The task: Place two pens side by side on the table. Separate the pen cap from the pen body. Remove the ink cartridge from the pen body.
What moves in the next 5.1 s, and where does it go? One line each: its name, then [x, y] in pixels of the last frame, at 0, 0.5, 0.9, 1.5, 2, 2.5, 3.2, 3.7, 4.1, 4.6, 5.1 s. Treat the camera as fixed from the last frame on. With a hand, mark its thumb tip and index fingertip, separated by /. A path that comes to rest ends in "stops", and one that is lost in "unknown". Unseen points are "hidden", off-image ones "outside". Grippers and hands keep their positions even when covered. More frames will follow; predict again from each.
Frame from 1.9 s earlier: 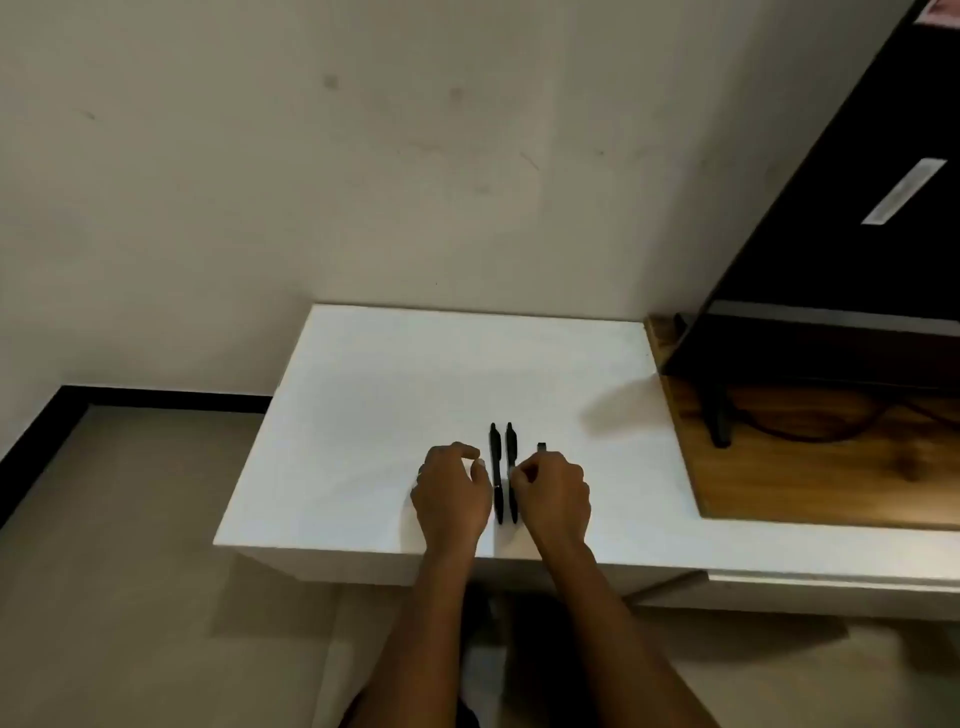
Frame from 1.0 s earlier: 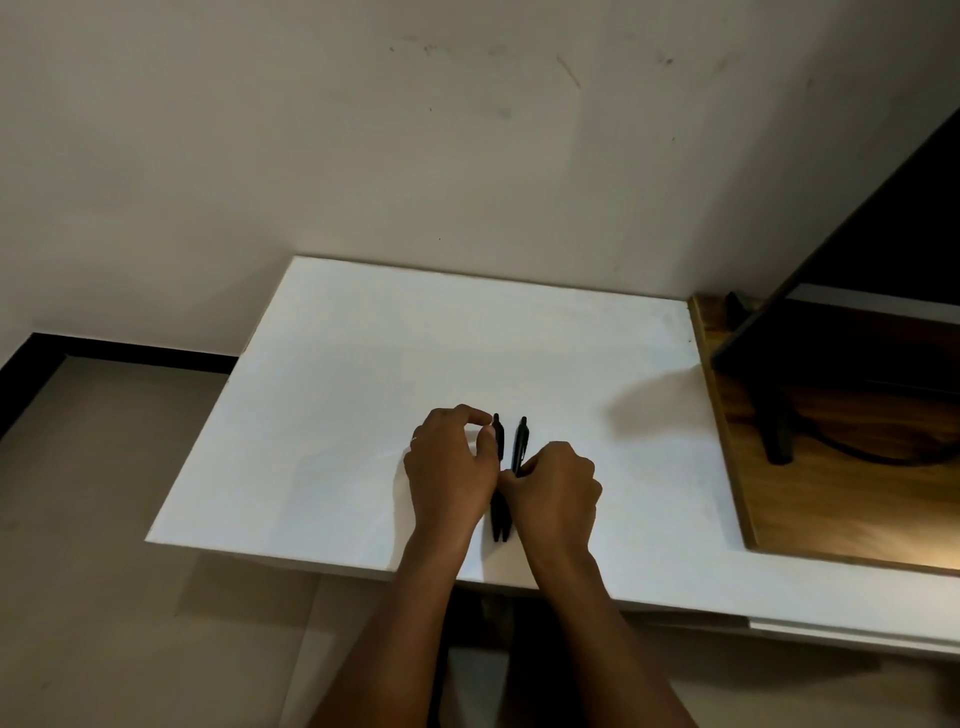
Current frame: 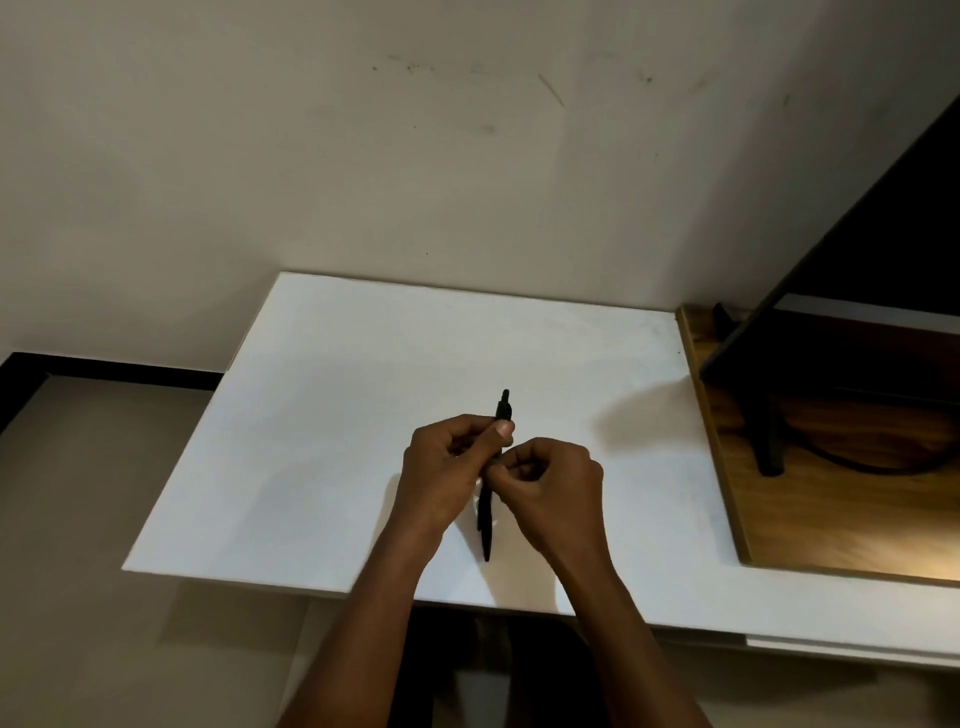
black mechanical pencil: [494, 456] [487, 455] [487, 459] [464, 441] [459, 441] [468, 453] [461, 447] [456, 445] [456, 444] [455, 437] [465, 445]
slim grey lead refill case: [544, 491] [544, 491] [544, 491] [544, 491] [544, 491] [544, 491] [544, 491] [544, 491] [544, 491] [544, 489] [510, 435]
small black pencil cap: [506, 395] [530, 432] [534, 442] hidden hidden hidden [507, 472] [503, 479] stops
small black refill case cap: [540, 461] [540, 461] [540, 461] [540, 461] [540, 461] [540, 461] [540, 461] [540, 461] [540, 461] [537, 460] [534, 418]
tiny white pencil eraser: hidden hidden hidden [498, 416] [490, 419] [508, 432] hidden hidden [495, 492] stops
left hand: [506, 425]/[510, 431] [514, 440]/[525, 444] [509, 444]/[525, 464] [475, 429]/[488, 436] [473, 432]/[485, 437] [489, 440]/[495, 441] [471, 438]/[485, 443] [467, 437]/[483, 441] [466, 436]/[480, 440] [474, 429]/[486, 420] [513, 435]/[509, 432]
right hand: [490, 463]/[495, 475] [537, 421]/[530, 419] [544, 427]/[534, 434] [523, 437]/[523, 427] [526, 436]/[516, 436] [514, 431]/[510, 429] [529, 457]/[523, 460] [500, 486]/[512, 479] [554, 453]/[566, 454] [529, 469]/[546, 468] [535, 413]/[533, 412]

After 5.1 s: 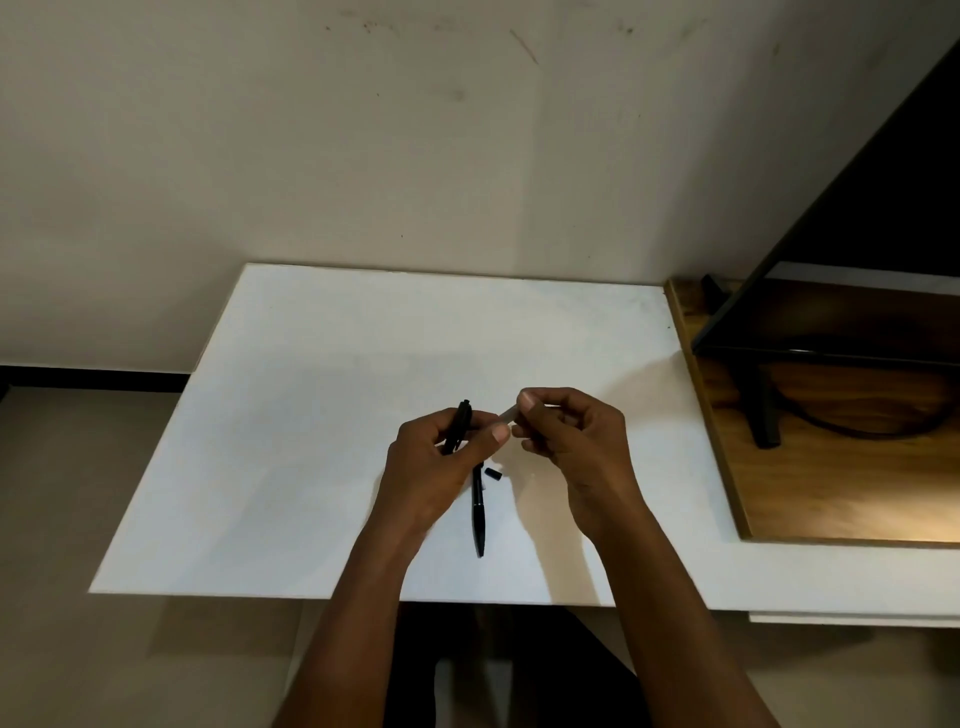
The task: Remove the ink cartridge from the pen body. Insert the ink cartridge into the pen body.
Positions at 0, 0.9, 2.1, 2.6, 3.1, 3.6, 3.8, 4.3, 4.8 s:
black mechanical pencil: [451, 437] [429, 436] [437, 429] [429, 426] [425, 428] [422, 438] [422, 442] [421, 452] [425, 464]
slim grey lead refill case: [497, 425] [474, 427] [480, 426] [482, 418] stops
small black refill case cap: [523, 404] hidden hidden hidden hidden [546, 439] stops
left hand: [501, 423]/[498, 419] [482, 420]/[484, 423] [483, 413]/[481, 404] [475, 407]/[469, 407] [474, 409]/[470, 414] [469, 409]/[471, 416] [469, 408]/[471, 415] [468, 410]/[473, 419] [468, 413]/[472, 423]
right hand: [524, 399]/[522, 398] [560, 421]/[561, 416] [517, 423]/[506, 427] [519, 427]/[511, 416] [532, 408]/[531, 396] [533, 397]/[534, 380] [536, 394]/[538, 382] [545, 382]/[544, 372] [539, 386]/[537, 370]

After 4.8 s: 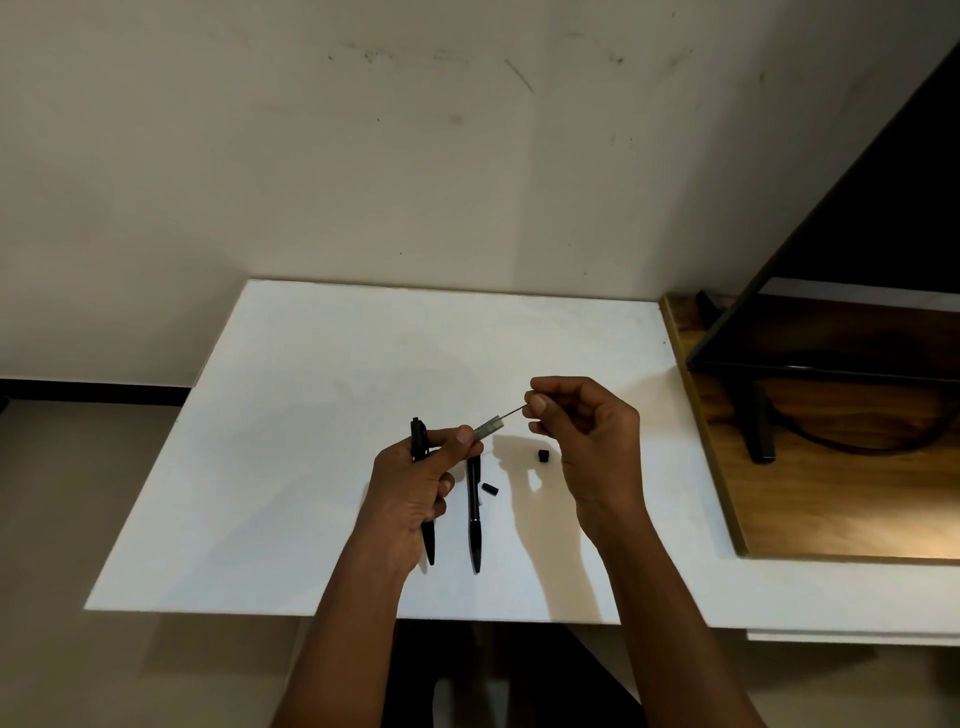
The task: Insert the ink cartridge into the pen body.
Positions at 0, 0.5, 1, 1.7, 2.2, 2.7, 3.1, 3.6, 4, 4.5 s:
black mechanical pencil: [423, 480] [425, 482] [428, 484] [427, 442] [430, 439] [434, 438] [439, 447] [437, 450] [436, 450] [423, 451]
left hand: [466, 429]/[470, 439] [466, 431]/[470, 439] [470, 429]/[472, 440] [477, 427]/[473, 431] [473, 419]/[470, 426] [475, 417]/[464, 409] [479, 428]/[480, 434] [476, 423]/[482, 426] [476, 430]/[482, 433] [464, 430]/[464, 428]
right hand: [536, 403]/[534, 387] [540, 397]/[540, 385] [534, 393]/[533, 387] [511, 433]/[502, 430] [507, 442]/[500, 430] [507, 440]/[497, 431] [520, 423]/[520, 407] [527, 413]/[522, 403] [538, 398]/[531, 392] [595, 432]/[584, 420]

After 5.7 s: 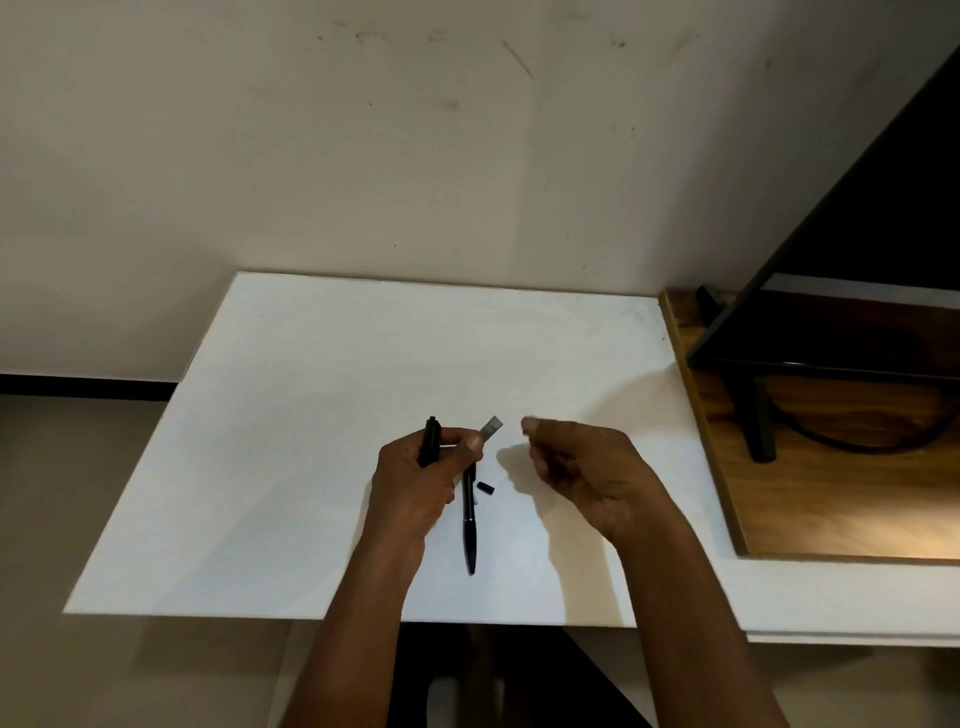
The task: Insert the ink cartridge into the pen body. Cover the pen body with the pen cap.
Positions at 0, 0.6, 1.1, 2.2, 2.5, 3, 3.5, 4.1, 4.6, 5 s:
black mechanical pencil: [429, 453] [437, 453] [434, 452] [451, 454] [417, 440] [448, 439] [472, 445] [472, 444] [470, 440] [439, 430]
slim grey lead refill case: [480, 437] [490, 438] [488, 438] [508, 437] [545, 492] [536, 496] stops
small black refill case cap: hidden [515, 412] [513, 415] [523, 420] [556, 456] [537, 463] [537, 461] [537, 461] hidden hidden
left hand: [475, 434]/[478, 438] [487, 438]/[490, 443] [482, 439]/[483, 442] [504, 438]/[501, 445] [434, 398]/[458, 425] [459, 426]/[460, 428] [500, 445]/[494, 427] [502, 447]/[495, 426] [498, 438]/[493, 419] [458, 424]/[452, 410]
right hand: [523, 432]/[526, 435] [514, 420]/[512, 415] [509, 423]/[508, 423] [505, 439]/[508, 442] [547, 470]/[549, 475] [529, 465]/[550, 468] [556, 378]/[553, 384] [544, 380]/[543, 388] [494, 398]/[510, 390] [508, 439]/[510, 445]

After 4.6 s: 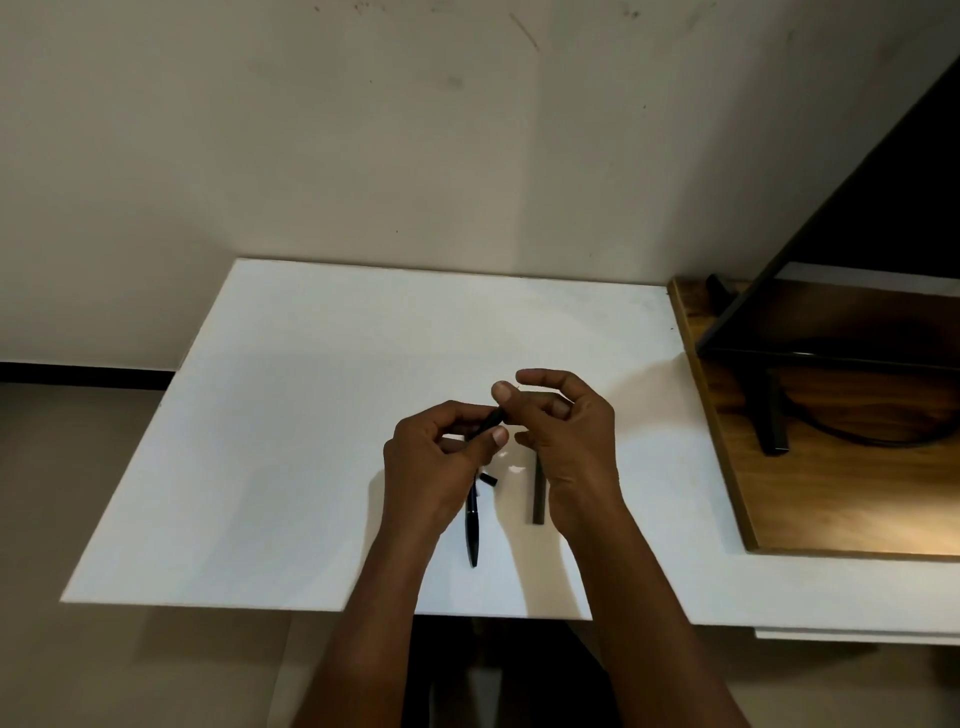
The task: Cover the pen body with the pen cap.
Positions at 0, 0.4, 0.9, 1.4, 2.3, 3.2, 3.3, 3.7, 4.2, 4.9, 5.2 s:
black mechanical pencil: [474, 431] [442, 421] [437, 414] [438, 426] [462, 428] [469, 432] [471, 432] [470, 431] [467, 432] [449, 423] [447, 421]
small black pencil cap: [487, 479] [487, 479] [487, 479] [487, 479] [487, 479] [487, 479] [487, 479] [487, 479] [487, 479] [489, 465] [501, 449]
tiny white pencil eraser: hidden [479, 494] hidden hidden [496, 408] [505, 409] [507, 409] [506, 408] [489, 402] [465, 393] [478, 398]
left hand: [503, 428]/[498, 409] [462, 414]/[456, 400] [453, 407]/[448, 396] [456, 420]/[450, 408] [489, 429]/[488, 407] [491, 430]/[499, 410] [493, 427]/[501, 410] [494, 425]/[499, 410] [491, 423]/[495, 410] [458, 414]/[473, 384] [458, 413]/[470, 381]
right hand: [499, 387]/[516, 380] [513, 430]/[515, 436] [480, 506]/[484, 486] [474, 500]/[476, 485] [505, 403]/[511, 393] [514, 411]/[509, 401] [514, 410]/[509, 401] [513, 409]/[507, 401] [508, 412]/[503, 400] [501, 455]/[496, 457] [511, 451]/[510, 458]

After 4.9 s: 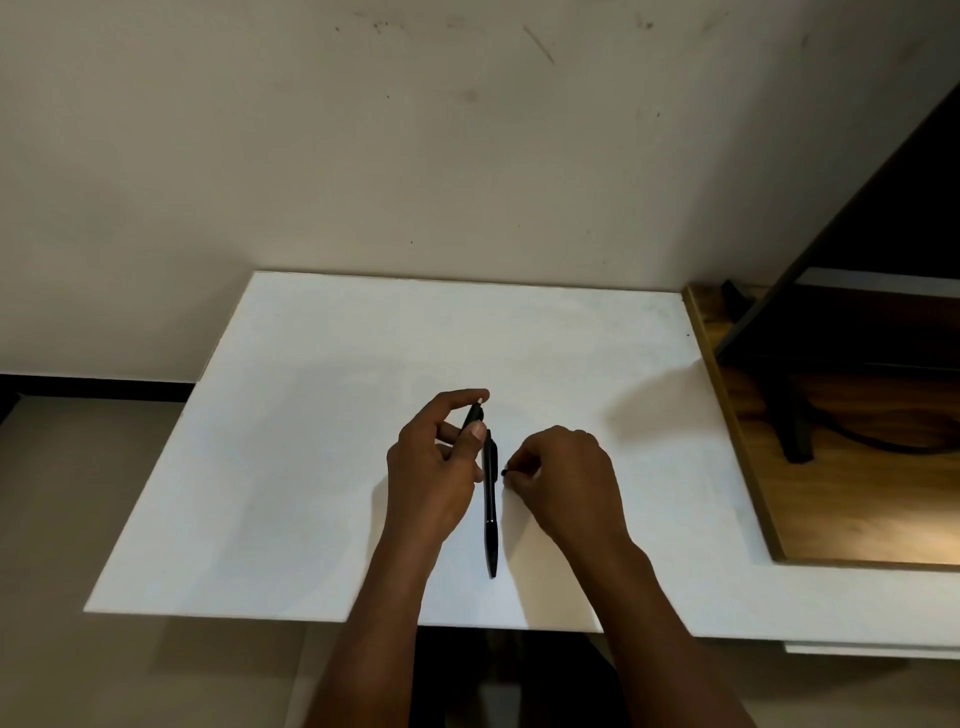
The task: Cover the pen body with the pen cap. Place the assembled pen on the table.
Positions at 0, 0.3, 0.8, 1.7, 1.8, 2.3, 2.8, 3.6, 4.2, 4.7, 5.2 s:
black mechanical pencil: [465, 431] [463, 429] [491, 444] [490, 441] [490, 441] [500, 441] [510, 489] [532, 504] stops
black mechanical pencil: [490, 503] [490, 503] [490, 503] [490, 503] [490, 503] [490, 503] [490, 503] [490, 503] [491, 476] [504, 461] [499, 449]
small black pencil cap: [507, 473] [519, 456] [519, 442] [518, 414] [518, 411] [521, 411] [516, 419] [523, 432] hidden hidden hidden
tiny white pencil eraser: [480, 401] [493, 406] [514, 414] hidden hidden hidden hidden hidden hidden hidden hidden
left hand: [473, 422]/[488, 392] [473, 421]/[485, 389] [510, 432]/[496, 417] [516, 431]/[502, 432] [516, 429]/[503, 431] [514, 430]/[504, 433] [535, 443]/[511, 447] [500, 464]/[474, 476] [502, 444]/[482, 447] [525, 443]/[522, 438] [517, 431]/[524, 439]
right hand: [516, 464]/[511, 465] [527, 459]/[525, 466] [546, 400]/[537, 386] [528, 411]/[519, 396] [527, 409]/[524, 395] [526, 415]/[521, 404] [523, 411]/[515, 402] [526, 428]/[527, 420] [526, 428]/[531, 435] [539, 400]/[533, 407] [539, 412]/[533, 424]

